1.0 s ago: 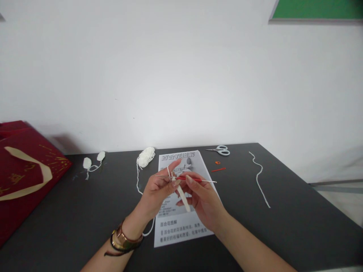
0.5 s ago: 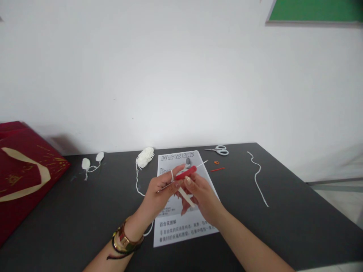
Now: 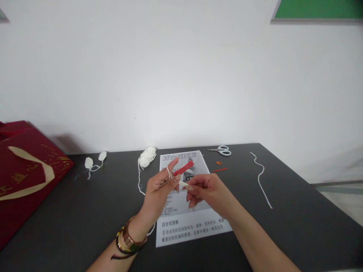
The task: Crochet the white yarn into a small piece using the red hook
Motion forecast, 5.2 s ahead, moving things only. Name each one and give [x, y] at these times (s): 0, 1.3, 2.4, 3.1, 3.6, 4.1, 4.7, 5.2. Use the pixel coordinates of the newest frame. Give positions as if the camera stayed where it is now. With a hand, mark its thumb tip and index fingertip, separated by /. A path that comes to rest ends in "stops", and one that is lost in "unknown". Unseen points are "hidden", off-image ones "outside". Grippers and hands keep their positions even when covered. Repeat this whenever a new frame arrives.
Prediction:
red crochet hook: [181, 170] [175, 164] [177, 166] [179, 167] [180, 169] [181, 169] stops
left hand: [179, 176]/[176, 159] [171, 173]/[171, 155] [171, 176]/[172, 158] [173, 177]/[173, 159] [174, 178]/[174, 159] [175, 179]/[175, 160] stops
right hand: [185, 185]/[186, 191] [193, 186]/[190, 187] [192, 187]/[187, 188] [191, 185]/[188, 188] [190, 185]/[187, 188] stops

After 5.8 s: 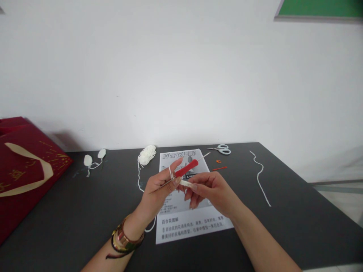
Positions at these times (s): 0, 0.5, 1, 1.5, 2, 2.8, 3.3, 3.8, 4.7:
left hand: [179, 179]/[180, 159] [180, 179]/[181, 159] [180, 179]/[182, 160] [180, 178]/[184, 162] [180, 179]/[185, 164] [182, 179]/[189, 166] stops
right hand: [188, 184]/[183, 190] [187, 184]/[184, 190] [187, 185]/[184, 192] [187, 184]/[186, 189] [186, 185]/[188, 191] [185, 184]/[189, 192] [184, 183]/[192, 193] [185, 182]/[195, 195] [184, 182]/[191, 182]

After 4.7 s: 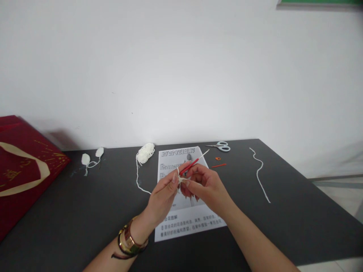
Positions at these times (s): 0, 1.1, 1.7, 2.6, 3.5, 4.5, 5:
red crochet hook: [188, 168] [191, 171] [191, 171] [191, 171] [192, 170] [193, 174] [194, 180]
white crocheted strip: [184, 180] [187, 185] [188, 187] [188, 186] [188, 186] [184, 185] [184, 187]
left hand: [178, 174]/[189, 164] [188, 179]/[192, 163] [189, 181]/[192, 164] [189, 180]/[192, 165] [189, 179]/[189, 166] [185, 181]/[187, 164] [175, 183]/[181, 164]
right hand: [182, 180]/[189, 179] [185, 186]/[183, 170] [185, 187]/[185, 167] [187, 187]/[186, 165] [189, 186]/[188, 165] [183, 183]/[191, 175] [185, 188]/[195, 181]

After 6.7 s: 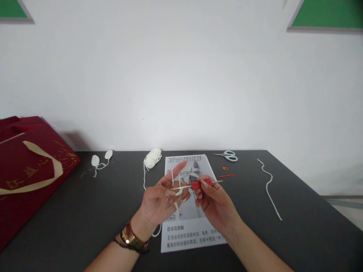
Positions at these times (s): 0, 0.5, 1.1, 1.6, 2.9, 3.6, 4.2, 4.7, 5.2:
red crochet hook: [200, 184] [206, 179] [212, 184] [215, 186] [218, 211] [209, 215] [199, 210] [220, 214] [222, 190]
white crocheted strip: [178, 204] [180, 195] [177, 207] [176, 207] [179, 202] [179, 201] [181, 191] [178, 195] [179, 199]
left hand: [174, 193]/[186, 164] [179, 190]/[180, 158] [170, 199]/[186, 166] [170, 199]/[186, 167] [172, 190]/[185, 166] [176, 192]/[188, 163] [184, 187]/[174, 160] [178, 187]/[179, 157] [178, 190]/[187, 163]
right hand: [202, 182]/[200, 181] [210, 176]/[205, 174] [217, 178]/[211, 183] [220, 180]/[215, 185] [217, 214]/[208, 209] [202, 215]/[194, 209] [199, 221]/[187, 209] [207, 209]/[201, 201] [221, 186]/[214, 189]

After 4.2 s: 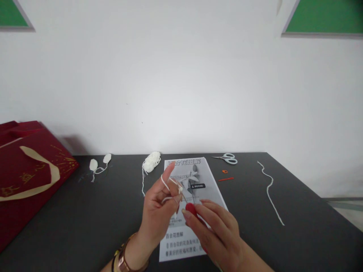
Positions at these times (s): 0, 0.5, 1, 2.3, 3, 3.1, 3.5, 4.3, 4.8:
red crochet hook: [197, 216] [219, 220] [220, 195] [220, 192] [201, 218] [200, 218] [196, 219] [195, 214] [212, 217]
white crocheted strip: [179, 196] [176, 201] [177, 205] [177, 201] [179, 197] [179, 196] [176, 194] [178, 199] [179, 199]
left hand: [182, 192]/[172, 165] [176, 192]/[177, 162] [176, 196]/[185, 168] [176, 198]/[180, 163] [179, 196]/[175, 160] [179, 194]/[174, 159] [176, 189]/[167, 156] [182, 196]/[166, 160] [182, 194]/[163, 159]
right hand: [198, 228]/[185, 216] [206, 215]/[199, 207] [219, 191]/[212, 194] [220, 187]/[213, 190] [201, 229]/[192, 220] [197, 229]/[189, 221] [199, 229]/[187, 222] [198, 227]/[186, 220] [203, 214]/[196, 205]

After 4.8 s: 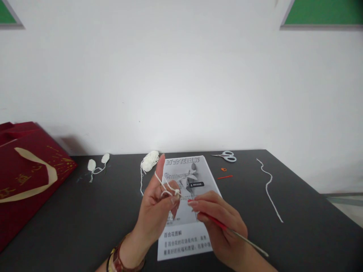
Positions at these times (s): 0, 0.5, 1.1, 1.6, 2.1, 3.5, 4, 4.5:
red crochet hook: [209, 217] [219, 197] [218, 192] [206, 185] [197, 208] [213, 191] [205, 184] [204, 183]
white crocheted strip: [175, 199] [174, 202] [177, 207] [180, 195] [178, 190] [171, 210] [179, 197] [182, 196]
left hand: [179, 194]/[159, 158] [174, 200]/[176, 161] [174, 197]/[181, 164] [186, 194]/[178, 162] [181, 190]/[173, 162] [165, 199]/[179, 172] [180, 201]/[186, 169] [184, 200]/[187, 170]
right hand: [200, 214]/[192, 205] [218, 196]/[211, 195] [217, 187]/[210, 192] [205, 179]/[199, 183] [196, 212]/[188, 200] [214, 188]/[208, 189] [205, 178]/[198, 180] [205, 178]/[198, 180]

